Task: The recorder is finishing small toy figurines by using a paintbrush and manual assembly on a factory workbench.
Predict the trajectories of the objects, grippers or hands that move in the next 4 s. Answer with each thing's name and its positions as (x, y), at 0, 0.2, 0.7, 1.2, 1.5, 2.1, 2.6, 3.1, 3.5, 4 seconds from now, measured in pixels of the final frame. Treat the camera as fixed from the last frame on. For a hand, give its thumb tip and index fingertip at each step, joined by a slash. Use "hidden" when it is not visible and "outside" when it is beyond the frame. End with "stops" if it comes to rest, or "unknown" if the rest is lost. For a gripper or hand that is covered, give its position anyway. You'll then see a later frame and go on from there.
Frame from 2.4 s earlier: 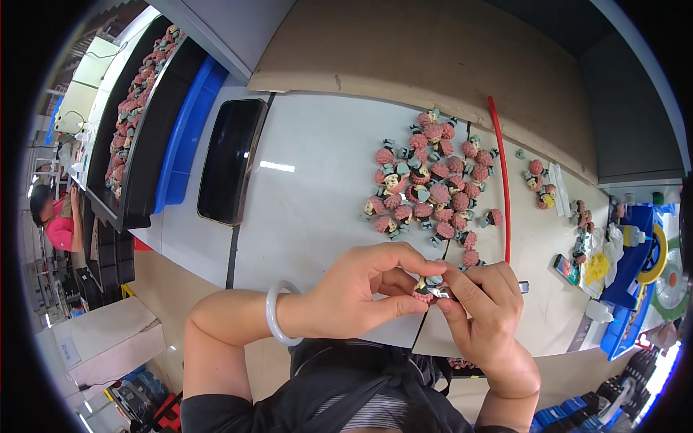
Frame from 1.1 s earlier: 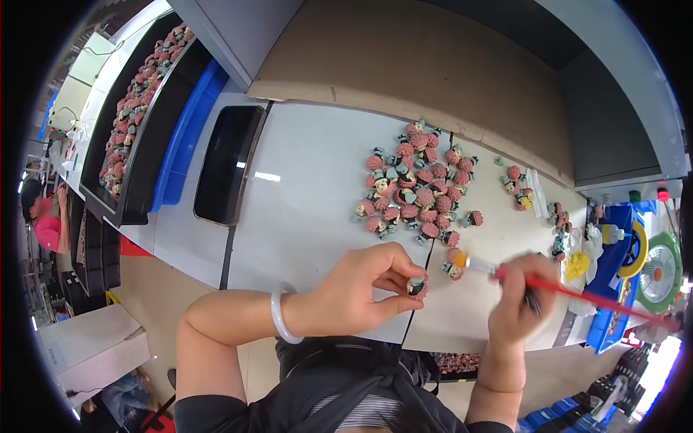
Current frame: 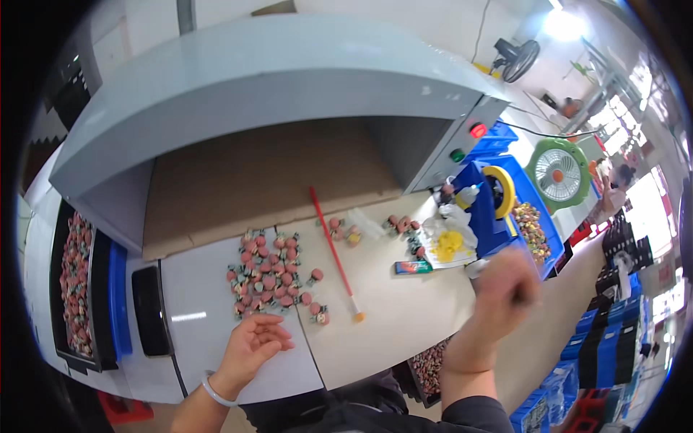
red paintbrush: (336, 258) (336, 258) (336, 258) (336, 258) (336, 258) (336, 258) (336, 258) (363, 242) (362, 297) (370, 250)
black craft knife: (520, 294) (582, 113) (387, 239) (330, 261) (326, 332) (332, 339) (334, 335) (374, 277) (348, 319) (357, 287)
pink-haired toy figurine: hidden hidden hidden (303, 273) (291, 334) (296, 340) (287, 336) stops
left hand: (282, 348)/(280, 320) (284, 347)/(284, 325) (282, 339)/(283, 321) (278, 339)/(276, 315) (282, 343)/(282, 322) (286, 348)/(288, 331) (293, 355)/(287, 323) (297, 352)/(287, 321) (302, 352)/(289, 328) (295, 356)/(285, 326)
right hand: (504, 265)/(492, 283) (570, 98)/(575, 91) (367, 239)/(365, 235) (314, 278)/(315, 266) (300, 349)/(302, 333) (303, 356)/(303, 338) (311, 341)/(306, 328) (352, 283)/(353, 281) (318, 313)/(320, 323) (339, 285)/(340, 291)

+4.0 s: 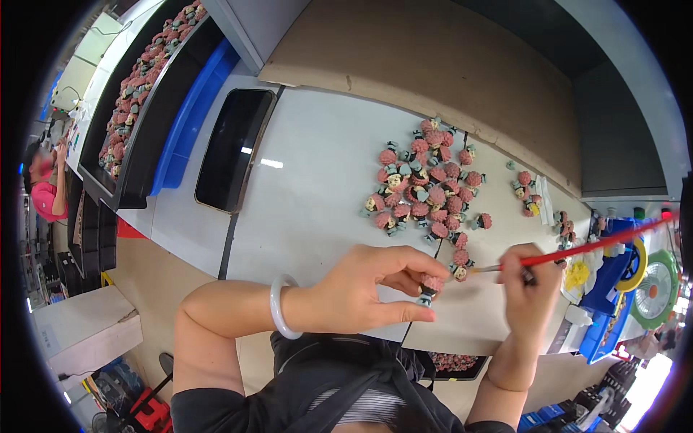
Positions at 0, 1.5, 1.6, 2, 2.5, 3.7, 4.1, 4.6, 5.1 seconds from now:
red paintbrush: (568, 252) (519, 209) (519, 209) (519, 209) (519, 209) (564, 330) (580, 245) (520, 201) (520, 201)
black craft knife: (527, 275) (512, 248) (514, 249) (514, 251) (497, 298) (525, 311) (539, 271) (506, 281) (475, 288)
pink-haired toy figurine: hidden hidden hidden (403, 169) (458, 281) (442, 273) (446, 275) (447, 273) (448, 279)
left hand: (426, 315)/(440, 272) (135, 96)/(127, 70) (149, 92)/(144, 65) (398, 183)/(405, 161) (449, 258)/(463, 265) (438, 295)/(446, 257) (441, 305)/(449, 266) (443, 255)/(464, 260) (439, 295)/(459, 266)
right hand: (511, 257)/(506, 264) (509, 254)/(517, 240) (509, 251)/(518, 238) (500, 243)/(511, 235) (441, 299)/(461, 260) (504, 306)/(527, 305) (523, 255)/(527, 256) (486, 277)/(495, 265) (451, 291)/(473, 292)

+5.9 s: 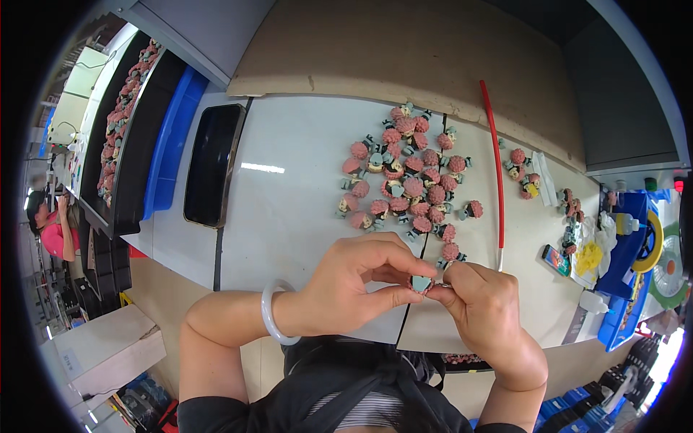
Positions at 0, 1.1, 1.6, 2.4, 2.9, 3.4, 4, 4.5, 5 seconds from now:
left hand: (410, 300)/(430, 271) (407, 301)/(423, 273) (408, 298)/(421, 272) (412, 299)/(422, 270) (409, 296)/(422, 268) (409, 295)/(422, 265) (413, 293)/(429, 256) (414, 301)/(430, 261) (415, 300)/(429, 263)

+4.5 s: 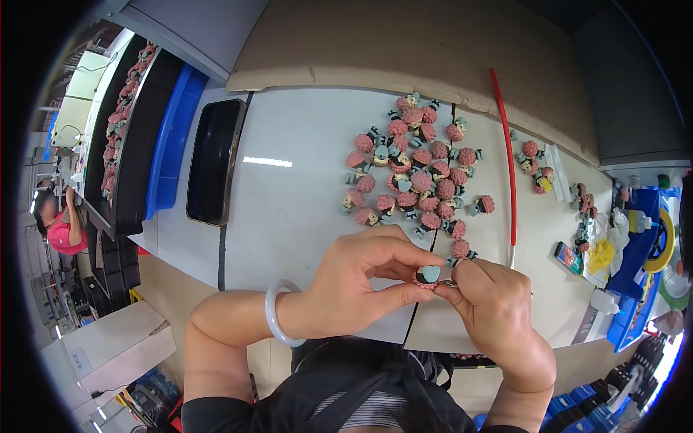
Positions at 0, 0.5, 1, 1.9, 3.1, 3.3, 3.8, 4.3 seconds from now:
black craft knife: (459, 285) (461, 285) (477, 273) (650, 293) (544, 331) (498, 322) (491, 354) (505, 331)
pink-haired toy figurine: (428, 277) (429, 279) (426, 254) (417, 268) (429, 293) (443, 295) (431, 343) (438, 386)
small piece of yellow tape: hidden hidden hidden (646, 275) (508, 316) (451, 302) (438, 337) hidden
left hand: (422, 302)/(439, 261) (424, 301)/(439, 263) (419, 273)/(432, 237) (411, 286)/(416, 242) (419, 310)/(439, 269) (434, 312)/(454, 274) (420, 355)/(450, 313) (410, 375)/(442, 346)
right hand: (434, 287)/(466, 287) (440, 287)/(459, 281) (454, 280)/(473, 270) (646, 288)/(646, 290) (505, 318)/(538, 267) (456, 308)/(473, 255) (425, 346)/(447, 333) (451, 400)/(453, 384)

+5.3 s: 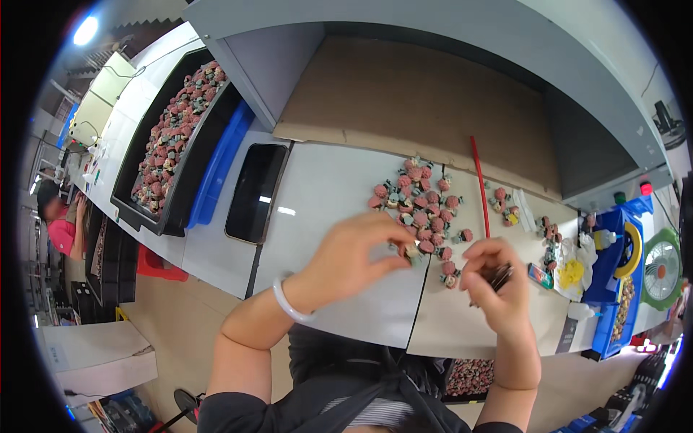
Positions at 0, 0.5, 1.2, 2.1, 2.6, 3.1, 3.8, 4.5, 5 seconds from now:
black craft knife: (497, 278) (463, 292) (463, 302) (637, 344) (624, 312) (605, 330) (489, 310) (435, 332) (662, 306)
pink-haired toy figurine: (410, 252) (429, 290) (431, 290) (410, 276) (412, 279) (415, 279) (427, 293) (419, 330) hidden
small piece of yellow tape: hidden hidden hidden hidden (619, 287) (613, 302) (453, 305) hidden hidden
left hand: (400, 266)/(407, 246) (413, 292)/(433, 273) (420, 310)/(439, 274) (400, 303)/(399, 259) (405, 298)/(404, 258) (408, 297)/(406, 255) (421, 308)/(437, 281) (405, 349)/(416, 307) (385, 267)/(397, 245)
right hand: (463, 277)/(470, 254) (420, 310)/(432, 287) (425, 310)/(450, 291) (664, 327)/(659, 324) (618, 294)/(618, 297) (612, 308)/(615, 303) (448, 312)/(472, 287) (412, 337)/(422, 323) (661, 294)/(662, 300)

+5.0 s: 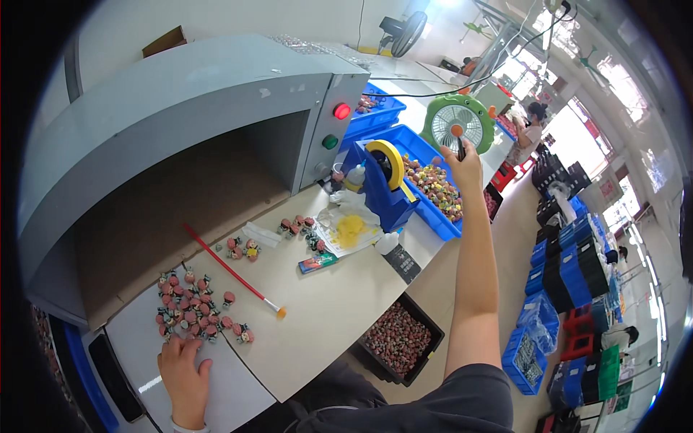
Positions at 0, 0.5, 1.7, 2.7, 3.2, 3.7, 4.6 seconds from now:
black craft knife: (461, 150) (244, 301) (242, 353) (246, 350) (237, 347) (253, 327) (243, 332)
left hand: (207, 365)/(196, 346) (199, 350)/(190, 337) (235, 373)/(207, 348) (233, 377)/(208, 350) (229, 372)/(207, 347) unknown
right hand: (447, 147)/(457, 147) (224, 324)/(215, 308) (223, 357)/(219, 357) (233, 366)/(242, 352) (230, 362)/(244, 353) (233, 287)/(246, 314) (236, 361)/(221, 336)

